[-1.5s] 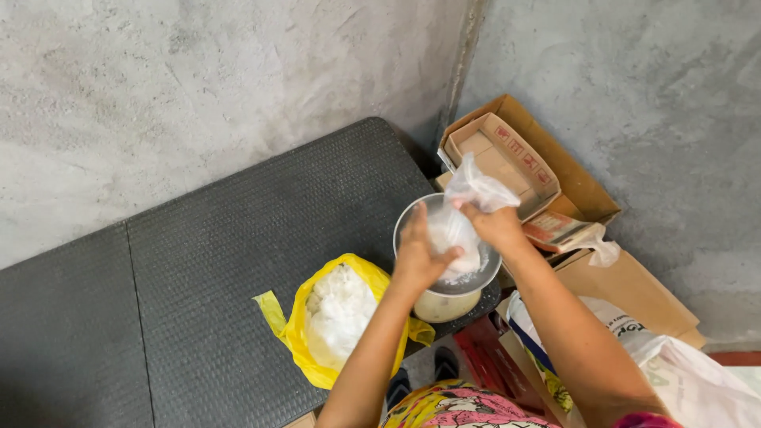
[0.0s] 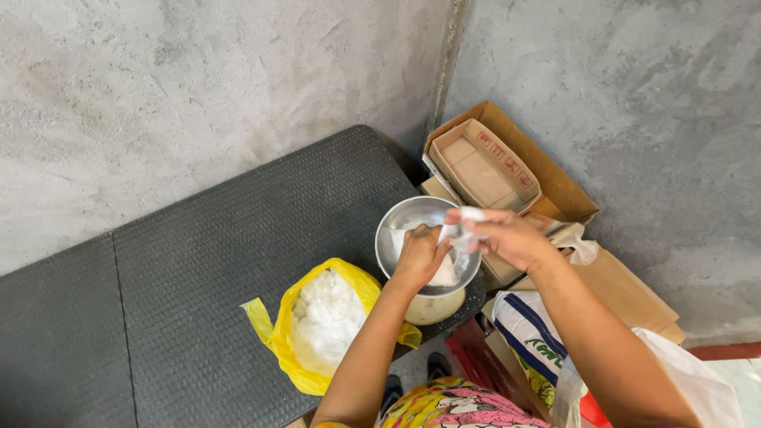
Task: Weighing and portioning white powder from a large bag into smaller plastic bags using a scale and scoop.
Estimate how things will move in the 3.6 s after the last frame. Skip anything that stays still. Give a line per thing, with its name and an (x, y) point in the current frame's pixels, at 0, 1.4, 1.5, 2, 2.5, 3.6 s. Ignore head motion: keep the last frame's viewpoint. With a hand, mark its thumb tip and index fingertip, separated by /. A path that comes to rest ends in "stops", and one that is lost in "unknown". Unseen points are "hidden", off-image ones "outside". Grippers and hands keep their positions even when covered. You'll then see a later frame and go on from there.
left hand: (454, 242)/(448, 238) (425, 221)/(427, 220) (423, 221)/(427, 218) (423, 235)/(428, 231) (430, 238)/(427, 237) (438, 252)/(427, 240)
right hand: (465, 225)/(451, 216) (464, 217)/(455, 215) (450, 221)/(444, 225) (431, 246)/(431, 234) (436, 236)/(436, 234) (447, 231)/(448, 228)

